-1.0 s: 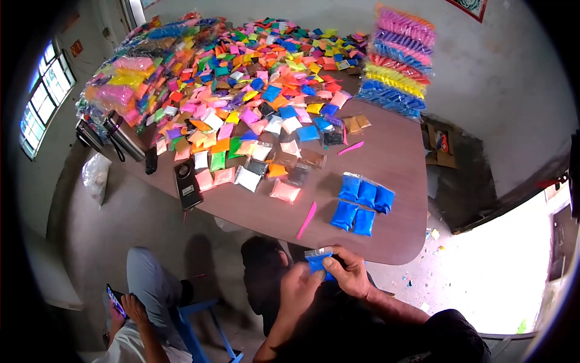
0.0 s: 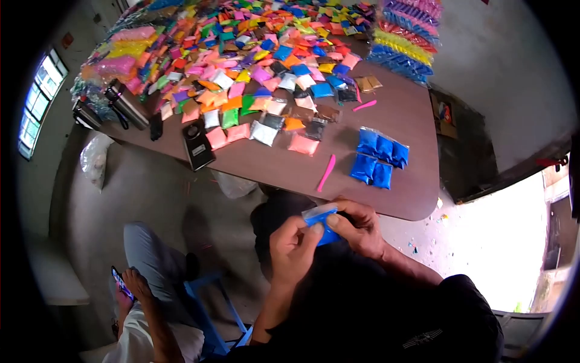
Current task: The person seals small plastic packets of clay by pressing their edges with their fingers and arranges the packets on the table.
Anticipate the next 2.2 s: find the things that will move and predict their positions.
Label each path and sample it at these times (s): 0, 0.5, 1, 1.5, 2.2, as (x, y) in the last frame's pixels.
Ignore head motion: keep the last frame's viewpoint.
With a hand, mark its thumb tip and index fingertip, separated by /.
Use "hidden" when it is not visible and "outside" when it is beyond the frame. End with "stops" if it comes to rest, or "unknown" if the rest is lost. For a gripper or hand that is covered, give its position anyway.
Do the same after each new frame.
blue clay packet: (322, 223) (331, 230) (339, 226) (343, 202) (369, 201)
left hand: (319, 226)/(316, 226) (319, 226)/(319, 226) (339, 231)/(331, 230) (347, 211)/(340, 213) (365, 203)/(361, 197)
right hand: (330, 221)/(321, 215) (337, 228)/(328, 219) (349, 224)/(341, 215) (360, 208)/(364, 189) (378, 197)/(371, 195)

